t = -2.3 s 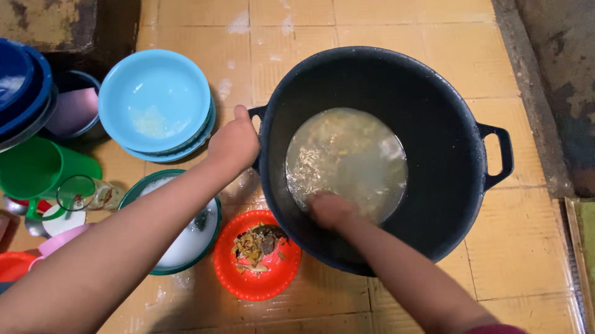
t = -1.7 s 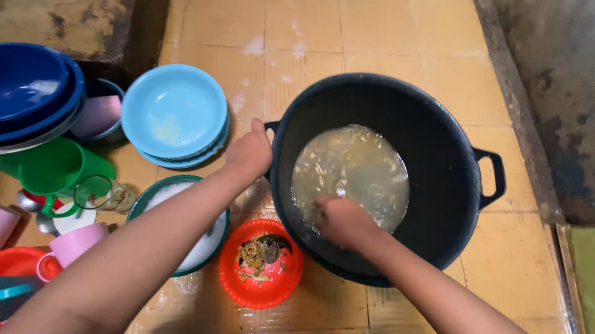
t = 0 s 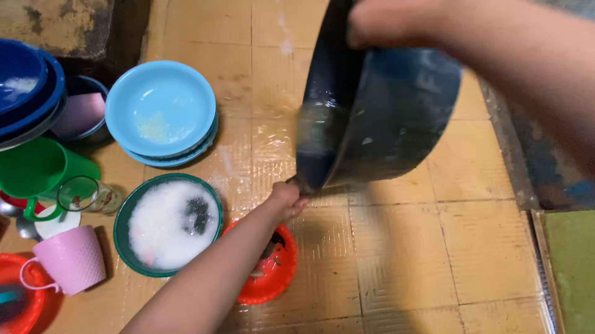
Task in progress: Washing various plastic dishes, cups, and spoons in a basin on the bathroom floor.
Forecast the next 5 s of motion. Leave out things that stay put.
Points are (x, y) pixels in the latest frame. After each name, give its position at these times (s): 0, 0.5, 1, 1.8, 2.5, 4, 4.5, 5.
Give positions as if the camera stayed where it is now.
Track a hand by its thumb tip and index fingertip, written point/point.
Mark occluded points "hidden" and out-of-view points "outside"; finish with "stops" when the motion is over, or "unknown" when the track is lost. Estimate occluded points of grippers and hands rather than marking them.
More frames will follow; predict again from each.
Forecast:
large black basin with handles: (372, 102) (357, 115) (363, 146) (332, 153) (317, 164) stops
red bowl of food scraps: (264, 263) (264, 263) (264, 263) (267, 260) (284, 283) hidden hidden hidden
left hand: (298, 189)/(303, 189) (310, 164)/(315, 169) (279, 185)/(274, 179) (252, 231)/(256, 214) (268, 250)/(280, 234) unknown
right hand: (353, 37)/(363, 38) (300, 85)/(310, 82) (322, 128)/(330, 130) (338, 152)/(335, 160) (327, 244)/(350, 232) unknown

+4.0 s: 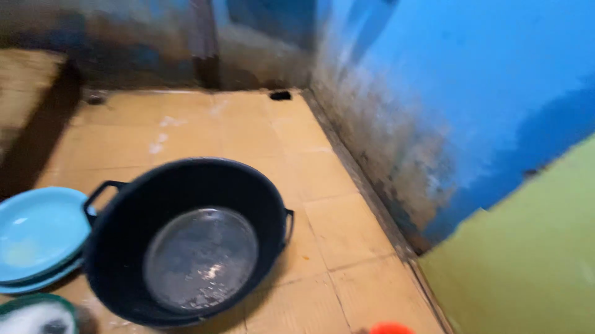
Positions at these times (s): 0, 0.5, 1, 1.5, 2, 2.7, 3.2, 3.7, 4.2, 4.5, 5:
olive green plastic water scoop: hidden hidden hidden hidden hidden hidden hidden hidden hidden outside (81, 177)

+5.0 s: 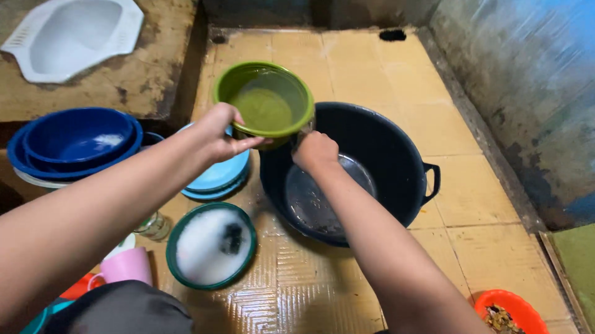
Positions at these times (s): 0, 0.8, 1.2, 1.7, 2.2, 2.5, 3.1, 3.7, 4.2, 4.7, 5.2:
olive green plastic water scoop: (264, 102) (316, 101) (318, 99) (328, 112) (315, 158) (243, 108) hidden outside outside outside (293, 134)
left hand: (242, 122)/(252, 118) (291, 120)/(268, 99) (291, 116)/(272, 82) (298, 159)/(302, 98) (292, 190)/(323, 146) (254, 154)/(245, 94) outside outside outside outside (271, 150)/(279, 148)
right hand: (301, 150)/(304, 146) (311, 141)/(310, 144) (319, 148)/(316, 143) (289, 176)/(287, 180) (318, 214)/(312, 194) (280, 178)/(287, 159) (24, 130)/(12, 99) outside outside (163, 131)/(157, 122) (321, 172)/(321, 165)

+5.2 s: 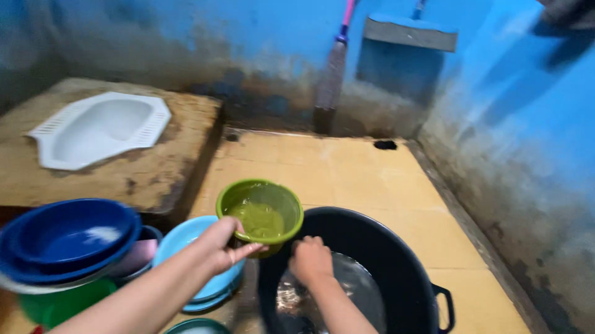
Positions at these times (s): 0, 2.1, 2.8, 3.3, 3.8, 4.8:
large black basin with handles: (349, 278) (349, 278) (349, 278) (348, 276) (347, 274) (342, 243)
olive green plastic water scoop: (259, 214) (274, 258) (235, 270) (243, 269) (236, 245) (197, 261)
left hand: (242, 229)/(253, 227) (254, 296)/(255, 230) (221, 296)/(203, 234) (227, 299)/(213, 235) (222, 266)/(204, 213) (183, 271)/(155, 248)
right hand: (296, 257)/(297, 249) outside (342, 303)/(357, 298) unknown

